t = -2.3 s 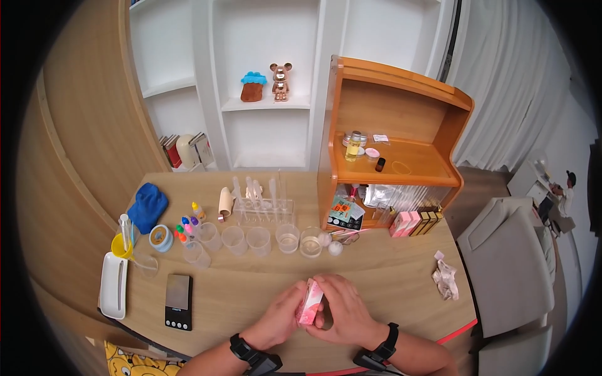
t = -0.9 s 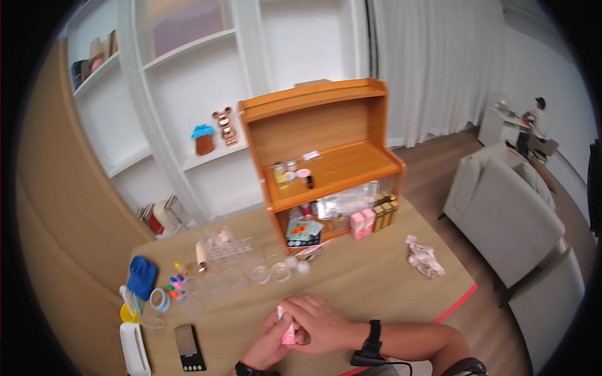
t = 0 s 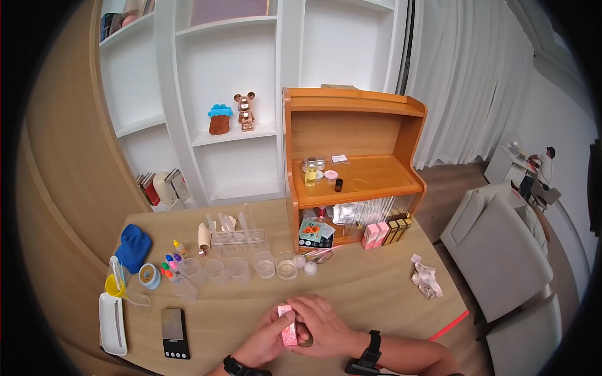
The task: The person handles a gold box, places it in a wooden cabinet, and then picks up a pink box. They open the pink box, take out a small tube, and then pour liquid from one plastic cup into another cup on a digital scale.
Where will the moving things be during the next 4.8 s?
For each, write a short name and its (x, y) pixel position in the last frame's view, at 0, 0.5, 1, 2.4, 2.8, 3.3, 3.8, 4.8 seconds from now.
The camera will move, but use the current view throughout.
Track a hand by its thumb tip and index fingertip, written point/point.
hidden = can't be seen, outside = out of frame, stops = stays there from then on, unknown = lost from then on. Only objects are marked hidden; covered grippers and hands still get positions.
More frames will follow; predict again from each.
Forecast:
pink box: (288, 325) (288, 325) (291, 325) (290, 325) (287, 319) (293, 324) (359, 240) (364, 237)
left hand: (286, 309)/(305, 315) (284, 307)/(300, 317) (285, 306)/(302, 316) (285, 309)/(297, 313) (289, 309)/(297, 308) (270, 298)/(296, 305) (280, 301)/(302, 308) (277, 303)/(303, 311)
right hand: (288, 343)/(291, 301) (288, 343)/(290, 301) (288, 344)/(288, 300) (286, 344)/(291, 300) (290, 338)/(293, 298) (295, 328)/(293, 307) (355, 244)/(361, 230) (367, 239)/(395, 212)

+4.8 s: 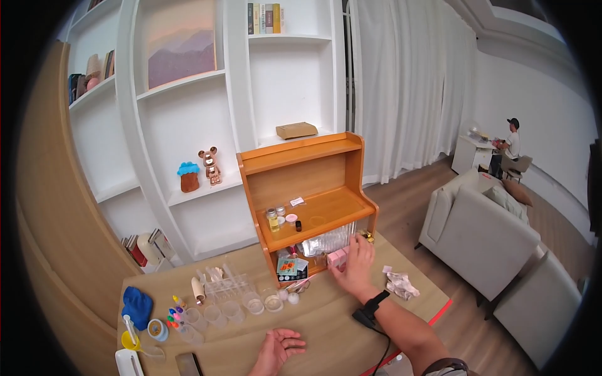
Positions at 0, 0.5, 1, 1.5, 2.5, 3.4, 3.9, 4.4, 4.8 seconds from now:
black digital scale: (189, 367) (189, 367) (189, 367) (189, 367) (189, 367) (270, 358) (287, 347) stops
left hand: (271, 331)/(295, 334) (270, 330)/(295, 334) (270, 330)/(295, 335) (271, 330)/(295, 335) (261, 364)/(246, 354) (284, 361)/(252, 347) (240, 322)/(227, 317) (206, 318)/(206, 315) (226, 321)/(225, 318)
right hand: (335, 264)/(352, 236) (360, 259)/(373, 244) (325, 270)/(358, 238) (330, 267)/(355, 239) (349, 274)/(359, 250) (334, 296)/(337, 272) (330, 300)/(330, 278) (312, 309)/(310, 284) (273, 312)/(272, 280)

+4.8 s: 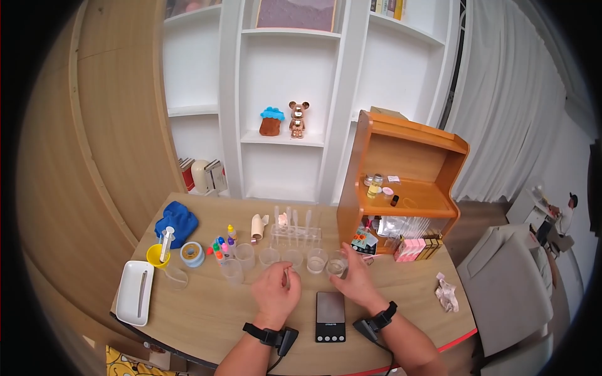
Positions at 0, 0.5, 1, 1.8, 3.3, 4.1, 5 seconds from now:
clear glass beaker: (337, 265) (368, 271) (374, 287) (368, 289) (367, 287) (378, 277) (380, 278)
translucent plastic cup: (317, 260) (317, 260) (317, 260) (318, 257) (372, 274) (357, 287) (366, 322)
left hand: (288, 270)/(290, 266) (302, 275)/(300, 262) (320, 272)/(314, 241) (322, 270)/(310, 250) (357, 284)/(385, 270) (361, 298)/(357, 276) (371, 332)/(365, 309)
right hand: (331, 276)/(345, 245) (358, 281)/(378, 249) (367, 297)/(383, 266) (361, 298)/(369, 279) (363, 298)/(373, 275) (373, 287)/(385, 267) (372, 290)/(384, 271)

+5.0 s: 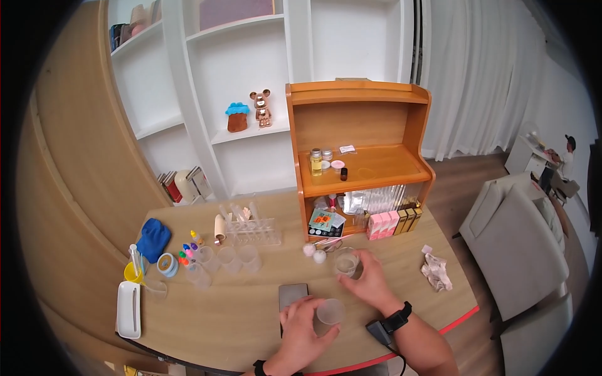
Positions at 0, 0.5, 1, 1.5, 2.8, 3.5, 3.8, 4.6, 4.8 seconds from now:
translucent plastic cup: (328, 316) (320, 283) (321, 279) (322, 279) (321, 280) (304, 275) (289, 298) (297, 281) (297, 281)
left hand: (337, 327)/(324, 302) (324, 295)/(312, 274) (325, 291)/(312, 267) (326, 290)/(313, 268) (326, 291)/(313, 269) (311, 290)/(297, 267) (291, 315)/(282, 287) (301, 328)/(279, 272) (302, 325)/(280, 269)
right hand: (340, 277)/(351, 255) (339, 276)/(349, 252) (339, 276)/(348, 252) (342, 277)/(348, 251) (343, 276)/(349, 251) (349, 268)/(361, 247) (346, 270)/(357, 250) stops

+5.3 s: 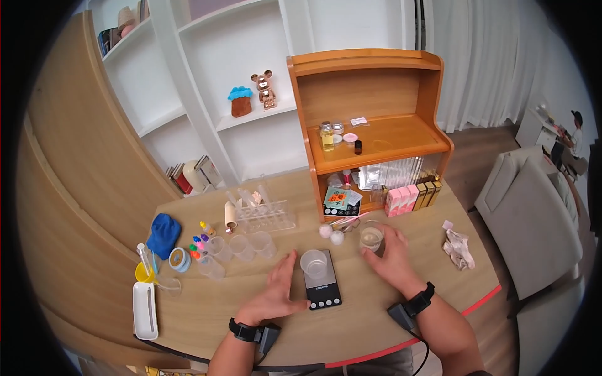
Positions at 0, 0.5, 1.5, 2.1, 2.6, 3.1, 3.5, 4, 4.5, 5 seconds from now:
clear glass beaker: (372, 237) (371, 236) (370, 236) (370, 237) (361, 244) (340, 248) (339, 248) (342, 247) (358, 242) (359, 242)
translucent plastic cup: (315, 265) (315, 265) (304, 234) stops
translucent plastic cup: (262, 244) (262, 244) (262, 244) (263, 245) (316, 269) (315, 268) (316, 267) (316, 267) (275, 242) (285, 238)
left hand: (309, 305)/(291, 251) (311, 307)/(293, 253) (311, 242)/(293, 221) (270, 252)/(248, 234) (323, 279)/(310, 255) (324, 279)/(309, 253) (324, 279)/(310, 253) (325, 279)/(310, 252) (283, 251)/(263, 230) (291, 254)/(262, 227)
right hand: (365, 251)/(374, 227) (365, 252)/(376, 226) (365, 250)/(376, 227) (364, 252)/(375, 227) (356, 259)/(366, 233) (343, 264)/(345, 236) (344, 263)/(343, 236) (341, 263)/(346, 235) (351, 254)/(364, 231) (353, 255)/(365, 234)

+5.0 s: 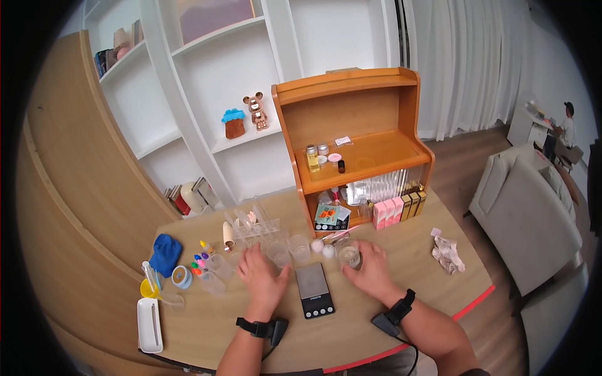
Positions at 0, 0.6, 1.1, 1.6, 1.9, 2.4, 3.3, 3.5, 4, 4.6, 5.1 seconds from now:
clear glass beaker: (349, 254) (349, 253) (348, 252) (348, 253) (340, 255) (328, 261) (338, 258) (345, 256) stops
translucent plastic cup: (240, 265) (240, 265) (240, 265) (287, 274) (309, 279) (310, 279) (289, 274) (245, 262) (261, 261) stops
left hand: (286, 268)/(258, 244) (306, 313)/(285, 271) (255, 276)/(227, 250) (296, 287)/(280, 263) (316, 291)/(299, 262) (317, 291)/(297, 264) (296, 285)/(278, 264) (257, 270)/(235, 254) (270, 271)/(249, 253) (307, 320)/(293, 310) (298, 303)/(289, 298)
right hand: (344, 267)/(354, 246) (343, 266)/(353, 244) (344, 266)/(354, 245) (343, 267)/(352, 244) (337, 271)/(343, 243) (334, 276)/(329, 249) (335, 272)/(341, 248) (339, 270)/(347, 246) (340, 270)/(349, 248) stops

